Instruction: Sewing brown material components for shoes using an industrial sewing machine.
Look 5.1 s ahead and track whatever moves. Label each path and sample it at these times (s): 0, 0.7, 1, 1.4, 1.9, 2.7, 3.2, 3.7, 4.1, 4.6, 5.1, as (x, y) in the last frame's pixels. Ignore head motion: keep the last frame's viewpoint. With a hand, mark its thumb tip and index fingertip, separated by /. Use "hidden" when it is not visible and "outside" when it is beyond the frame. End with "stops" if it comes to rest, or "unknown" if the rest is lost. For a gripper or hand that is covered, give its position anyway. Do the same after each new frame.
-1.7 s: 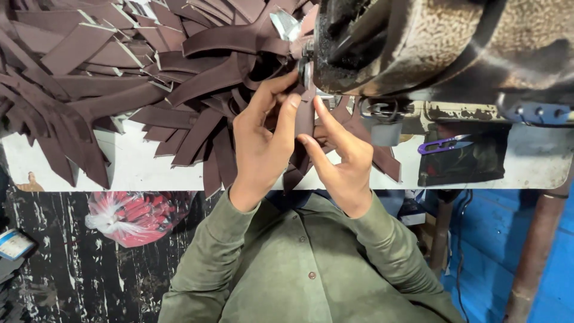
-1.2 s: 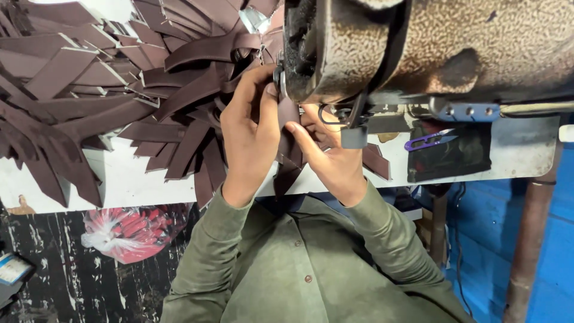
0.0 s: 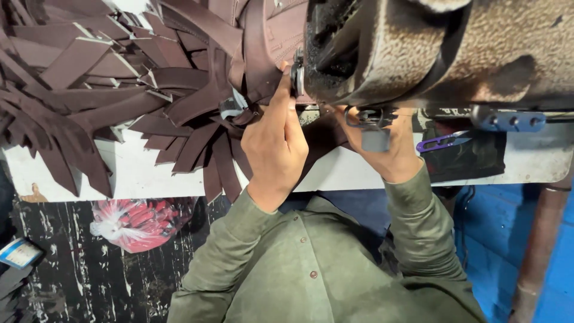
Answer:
brown Y-shaped shoe strap: (280, 49) (271, 72) (272, 70) (298, 112) (294, 120) (293, 73) (298, 50) (238, 49) stops
brown Y-shaped shoe strap: (325, 133) (325, 133) (325, 133) (325, 133) (325, 133) (325, 133) (325, 133) (325, 133) (332, 127) (303, 153) (298, 114)
left hand: (290, 103)/(290, 73) (230, 139)/(226, 118) (254, 98)/(260, 57) (298, 117)/(286, 69) (290, 125)/(276, 91) (288, 119)/(276, 114) (293, 121)/(289, 117) (297, 124)/(288, 117) (290, 143)/(285, 124) (293, 112)/(287, 77) (283, 112)/(282, 86)
right hand: (338, 111)/(339, 102) (353, 108)/(340, 100) (345, 105)/(340, 93) (310, 143)/(305, 133) (321, 149)/(323, 145) (305, 123)/(305, 117) (308, 113)/(312, 120) (341, 146)/(357, 127) (332, 171)/(341, 152) (298, 177)/(310, 145) (310, 141)/(320, 103)

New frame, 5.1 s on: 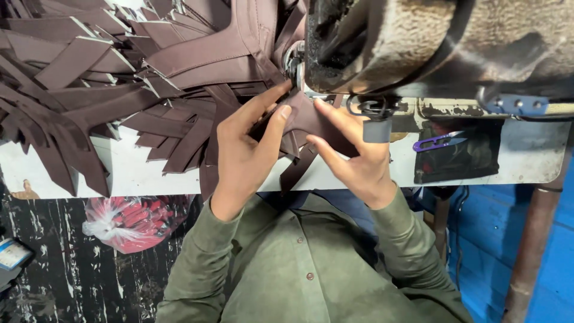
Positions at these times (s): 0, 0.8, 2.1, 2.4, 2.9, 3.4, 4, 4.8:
brown Y-shaped shoe strap: (300, 112) (288, 100) (287, 51) (275, 62) (271, 61) (275, 62) (297, 119) (293, 79)
left hand: (285, 110)/(283, 84) (281, 105)/(282, 81) (291, 83)/(296, 70) (288, 84)/(289, 72) (285, 76)/(286, 66) (274, 82)/(278, 53) (292, 120)/(279, 85) (289, 97)/(288, 76)
right hand: (311, 140)/(322, 102) (310, 131)/(322, 97) (339, 106)/(347, 109) (330, 103)/(342, 100) (356, 106)/(348, 83) (332, 115)/(334, 109) (314, 140)/(317, 135) (305, 121)/(308, 114)

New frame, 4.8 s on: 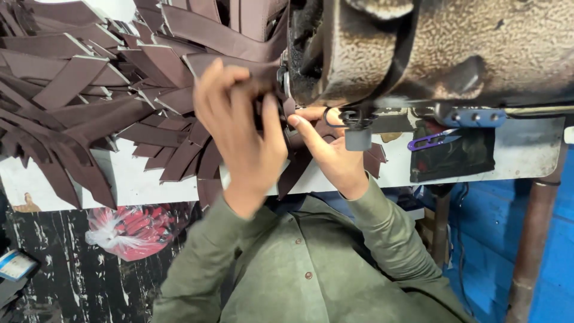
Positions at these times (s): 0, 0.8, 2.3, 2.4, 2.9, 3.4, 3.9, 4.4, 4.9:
brown Y-shaped shoe strap: (283, 85) (267, 60) (257, 53) (257, 53) (257, 53) (257, 53) (257, 53) (257, 53) hidden
brown Y-shaped shoe strap: (299, 161) (316, 131) (293, 131) (293, 131) (293, 119) (292, 107) (286, 111) (288, 105) (292, 103)
left hand: (280, 103)/(277, 83) (286, 127)/(278, 98) (278, 115)/(272, 86) (279, 121)/(272, 90) (277, 120)/(277, 97) (273, 108)/(274, 84) (274, 110)/(275, 86) (274, 90)/(275, 71) (277, 60)/(289, 41)
right hand: (298, 125)/(300, 119) (320, 130)/(328, 109) (300, 155)/(309, 119) (300, 155)/(307, 118) (302, 145)/(314, 109) (326, 122)/(313, 113) (291, 144)/(303, 103) (296, 133)/(300, 99) (304, 125)/(308, 113)

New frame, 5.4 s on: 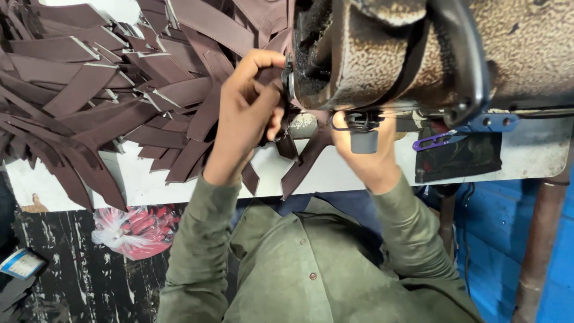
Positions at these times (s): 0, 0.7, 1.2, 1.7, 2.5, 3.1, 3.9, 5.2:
brown Y-shaped shoe strap: (283, 72) (270, 66) (268, 61) (268, 57) (291, 124) (287, 93) (314, 81) (257, 50)
brown Y-shaped shoe strap: (314, 148) (314, 148) (314, 148) (314, 148) (314, 148) (314, 148) hidden (315, 205)
left hand: (283, 77)/(292, 63) (281, 99)/(278, 85) (278, 92)/(276, 80) (278, 87)/(279, 70) (285, 136)/(271, 98) (274, 100)/(278, 66) (298, 143)/(295, 135) (288, 179)/(280, 165)
right hand: (331, 114)/(336, 114) (342, 108)/(330, 89) (328, 105)/(331, 89) (333, 112)/(321, 106) (314, 150)/(317, 150) (308, 142)/(307, 135) (315, 141)/(316, 137) (313, 208)/(327, 182)

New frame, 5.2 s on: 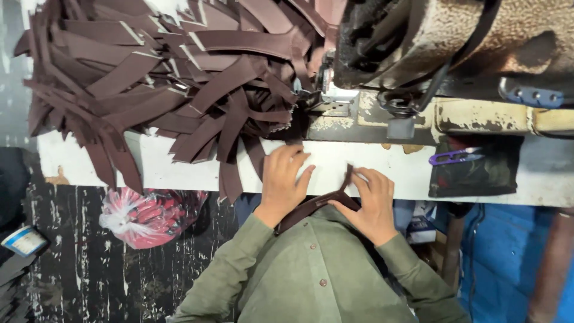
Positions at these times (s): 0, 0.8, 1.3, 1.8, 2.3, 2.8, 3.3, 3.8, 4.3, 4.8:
brown Y-shaped shoe strap: (336, 197) (348, 166) (340, 180) (336, 156) (335, 127) (338, 103) (332, 109) (331, 100) (331, 64) (314, 74)
left hand: (314, 168)/(307, 154) (319, 170)/(306, 157) (346, 152)/(345, 137) (336, 105)/(329, 69) (322, 120)/(322, 90) (320, 100)/(321, 80) (321, 108)/(323, 84) (319, 87)/(322, 72) (323, 73)/(329, 51) (323, 82)/(326, 71)
right hand: (333, 201)/(350, 175) (353, 156)/(359, 138) (344, 178)/(359, 156) (327, 170)/(345, 144) (334, 154)/(351, 119) (357, 120)/(354, 103) (328, 143)/(346, 102) (335, 127)/(342, 99) (371, 119)/(374, 109) (426, 103)/(374, 98)

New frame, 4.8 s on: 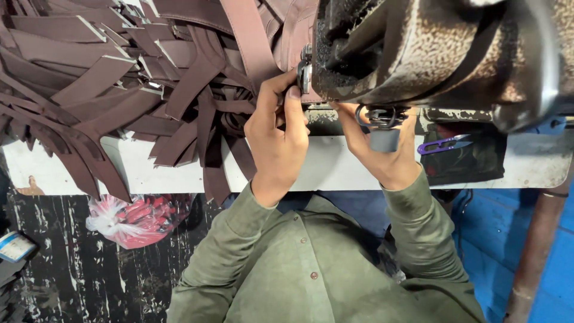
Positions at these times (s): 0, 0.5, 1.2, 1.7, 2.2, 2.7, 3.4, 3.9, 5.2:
brown Y-shaped shoe strap: (285, 76) (282, 73) (287, 78) (309, 124) (301, 118) (302, 89) (298, 69) (246, 62) (246, 62)
bundle of brown shoe straps: (72, 126) (72, 126) (72, 126) (72, 126) (72, 126) (72, 126) (72, 126) (72, 126) (54, 124)
left hand: (294, 87)/(297, 74) (291, 88)/(293, 77) (286, 100)/(279, 68) (299, 120)/(288, 83) (291, 116)/(284, 80) (296, 102)/(290, 84) (308, 128)/(300, 102) (198, 146)/(160, 119) (71, 163)/(20, 143)
right hand: (408, 100)/(352, 99) (364, 106)/(348, 88) (347, 117)/(344, 105) (318, 144)/(318, 146) (314, 139)/(318, 137) (313, 123)/(315, 116) (313, 114)/(311, 105) (347, 135)/(341, 136) (364, 151)/(364, 154)

